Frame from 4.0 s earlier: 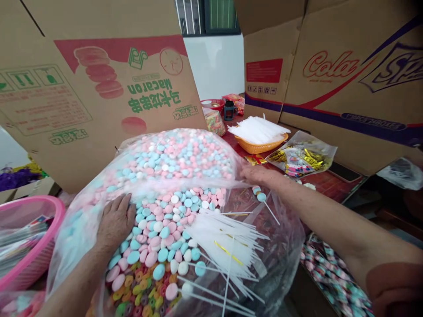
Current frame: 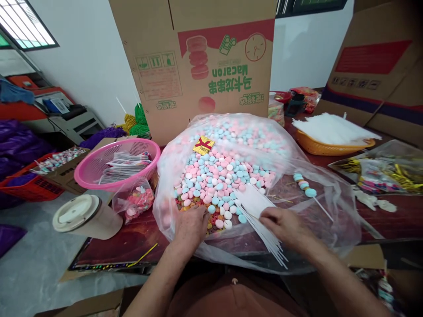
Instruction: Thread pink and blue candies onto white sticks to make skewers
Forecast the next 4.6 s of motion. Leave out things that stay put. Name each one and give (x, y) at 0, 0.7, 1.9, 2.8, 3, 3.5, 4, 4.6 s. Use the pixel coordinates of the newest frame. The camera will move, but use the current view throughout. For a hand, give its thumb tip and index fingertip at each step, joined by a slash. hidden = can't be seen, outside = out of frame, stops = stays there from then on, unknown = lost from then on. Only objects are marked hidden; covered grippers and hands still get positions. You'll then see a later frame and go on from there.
white skewer stick: hidden hidden (229, 217) (220, 214) (218, 212) (225, 215) (221, 215) (227, 219)
blue macaron candy: hidden hidden (216, 216) (206, 200) (203, 197) (209, 200) (198, 203) (207, 210)
left hand: (208, 213)/(207, 215) (209, 218)/(212, 212) (214, 218)/(211, 212) (209, 207)/(206, 195) (205, 201)/(203, 195) (211, 204)/(207, 196) (201, 204)/(198, 199) (207, 214)/(207, 204)
right hand: (262, 215)/(262, 220) (241, 193)/(241, 198) (217, 219)/(220, 219) (209, 193)/(212, 199) (208, 194)/(207, 197) (210, 203)/(214, 206) (219, 218)/(210, 205) (223, 221)/(216, 213)

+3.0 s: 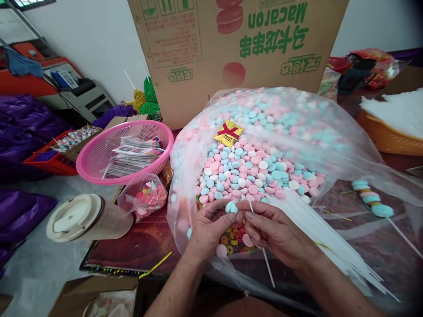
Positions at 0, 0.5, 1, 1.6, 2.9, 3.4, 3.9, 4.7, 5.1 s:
white skewer stick: (261, 242) (269, 243) (258, 237) (263, 239) hidden hidden (400, 236) (284, 232) (295, 242)
blue macaron candy: (232, 209) (242, 215) (226, 218) (235, 223) hidden hidden (369, 218) (266, 221) (280, 233)
left hand: (237, 217)/(231, 203) (247, 225)/(238, 208) (232, 223)/(226, 211) (236, 230)/(235, 216) unknown
right hand: (246, 212)/(240, 210) (246, 222)/(250, 225) (255, 240)/(240, 217) (260, 244)/(245, 226) unknown

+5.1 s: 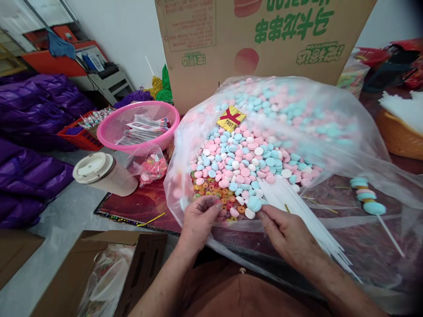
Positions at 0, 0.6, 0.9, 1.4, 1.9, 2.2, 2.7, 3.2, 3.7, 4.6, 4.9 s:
white skewer stick: (266, 211) (246, 209) (264, 203) (262, 224) (260, 228) (283, 212) (263, 205) (281, 200) (278, 208) (283, 221) (274, 224)
blue macaron candy: (254, 203) (238, 206) (253, 191) (254, 219) (250, 221) (276, 204) (257, 197) (276, 190) (274, 195) (275, 215) (266, 218)
orange ring candy: hidden hidden hidden hidden (239, 209) (269, 197) (249, 191) (273, 182) (274, 185) (264, 208) (258, 210)
white macaron candy: hidden hidden hidden hidden hidden hidden hidden hidden (255, 196) (237, 196) (238, 195)
left hand: (224, 203)/(219, 199) (223, 207)/(218, 203) (224, 202)/(223, 193) (229, 202)/(226, 197) (241, 209)/(237, 204) (247, 201)/(247, 197) (231, 194)/(223, 191) (243, 195)/(243, 193) (259, 203)/(262, 193) (245, 197)/(233, 187) (245, 198)/(236, 187)
right hand: (257, 214)/(261, 228) (245, 209)/(248, 213) (246, 202)/(248, 208) (269, 231)/(262, 238) (257, 231)/(251, 241) (274, 217)/(275, 229) (251, 202)/(248, 201) (271, 195)/(270, 195) (264, 198)/(263, 200) (282, 225)/(276, 234) (280, 227)/(273, 235)

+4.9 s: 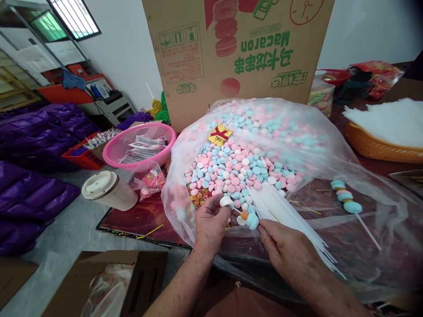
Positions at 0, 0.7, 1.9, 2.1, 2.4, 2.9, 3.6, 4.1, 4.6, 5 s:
white skewer stick: (258, 226) (252, 222) (254, 231) (246, 234) (247, 232) (254, 231) (254, 235) (256, 237) (253, 237) (249, 235)
blue macaron candy: (252, 221) (244, 217) (247, 226) (239, 229) (241, 227) (248, 226) (247, 230) (250, 232) (246, 232) (242, 228)
orange ring candy: (245, 215) (237, 210) (242, 222) (234, 224) (235, 223) (242, 220) (242, 225) (245, 227) (240, 226) (238, 223)
white macaron candy: (226, 202) (229, 203) (236, 217) (229, 219) (229, 218) (236, 215) (236, 220) (239, 221) (234, 221) (236, 217)
orange ring candy: hidden hidden hidden hidden hidden hidden hidden (218, 216) (227, 217) (233, 207)
left hand: (231, 204)/(225, 195) (225, 198)/(223, 192) (216, 216)/(217, 218) (219, 212)/(216, 213) (223, 214)/(220, 213) (218, 217)/(218, 219) (216, 216)/(216, 218) (217, 214)/(216, 214) (226, 214)/(224, 210) (231, 205)/(240, 212)
right hand: (262, 228)/(259, 237) (250, 225)/(247, 235) (252, 234)/(250, 242) (249, 236)/(247, 245) (250, 236)/(246, 243) (256, 235)/(256, 246) (256, 237)/(255, 246) (259, 238)/(256, 247) (255, 239)/(251, 247) (249, 236)/(246, 251)

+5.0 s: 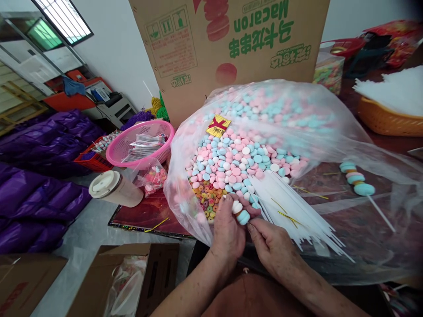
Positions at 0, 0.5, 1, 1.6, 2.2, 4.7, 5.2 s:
white skewer stick: (250, 224) (259, 208) (256, 204) (257, 196) (263, 225) (243, 227) (244, 228)
blue macaron candy: (243, 217) (253, 201) (251, 197) (251, 188) (258, 223) (238, 222) (239, 225)
orange ring candy: (239, 212) (249, 196) (249, 191) (248, 182) (251, 217) (234, 217) (233, 220)
white macaron candy: (237, 207) (246, 192) (246, 184) (244, 176) (244, 213) (229, 212) (227, 215)
orange ring candy: (233, 198) (239, 188) (243, 178) (240, 169) (234, 209) (225, 208) (220, 210)
pale pink macaron candy: hidden hidden (240, 206) (241, 207) (223, 200) (215, 204) (214, 206)
left hand: (230, 196)/(240, 202) (228, 205)/(230, 206) (242, 208)/(238, 198) (244, 210)/(240, 201) (229, 202)/(221, 195) (222, 198)/(222, 201) (207, 189)/(211, 189)
right hand: (250, 225)/(248, 239) (252, 206)/(255, 215) (243, 202)/(241, 201) (248, 188)/(250, 197) (269, 226)/(252, 217) (248, 232)/(236, 200) (247, 230)/(243, 200)

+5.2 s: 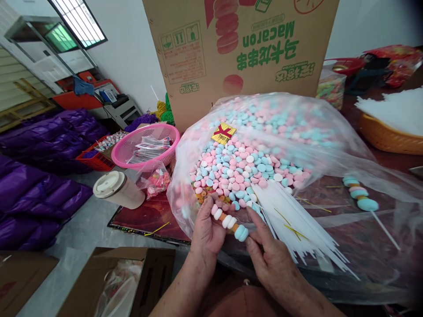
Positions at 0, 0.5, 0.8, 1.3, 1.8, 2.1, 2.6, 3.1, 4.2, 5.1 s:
white skewer stick: (247, 237) (243, 237) (242, 234) (240, 234) (375, 218) stops
blue macaron candy: (241, 233) (238, 231) (236, 230) (234, 230) (368, 212) stops
orange ring candy: (235, 227) (234, 225) (230, 224) (229, 226) (360, 205) stops
white macaron candy: (229, 222) (230, 220) (225, 220) (225, 222) (353, 199) stops
orange ring candy: (223, 217) (227, 210) (220, 215) (276, 205) (347, 193) stops
pale pink macaron candy: (217, 212) (222, 211) (215, 210) (217, 213) (342, 189) stops
pink and blue macaron candy: hidden hidden hidden hidden hidden (222, 211) (216, 204) (229, 201) (216, 201) (235, 216)
white skewer stick: hidden hidden hidden hidden hidden hidden (250, 207) (251, 216) (252, 222) (261, 202)
left hand: (212, 195)/(216, 195) (217, 199)/(223, 206) (212, 195)/(218, 200) (215, 195)/(221, 206) (239, 208)/(236, 208) (225, 212)/(226, 209) (222, 208)/(220, 204) (232, 210)/(227, 197) (221, 204)/(215, 197) (235, 217)/(234, 210)
right hand: (251, 239)/(247, 207) (246, 239)/(238, 209) (245, 236)/(239, 204) (244, 237)/(233, 205) unknown

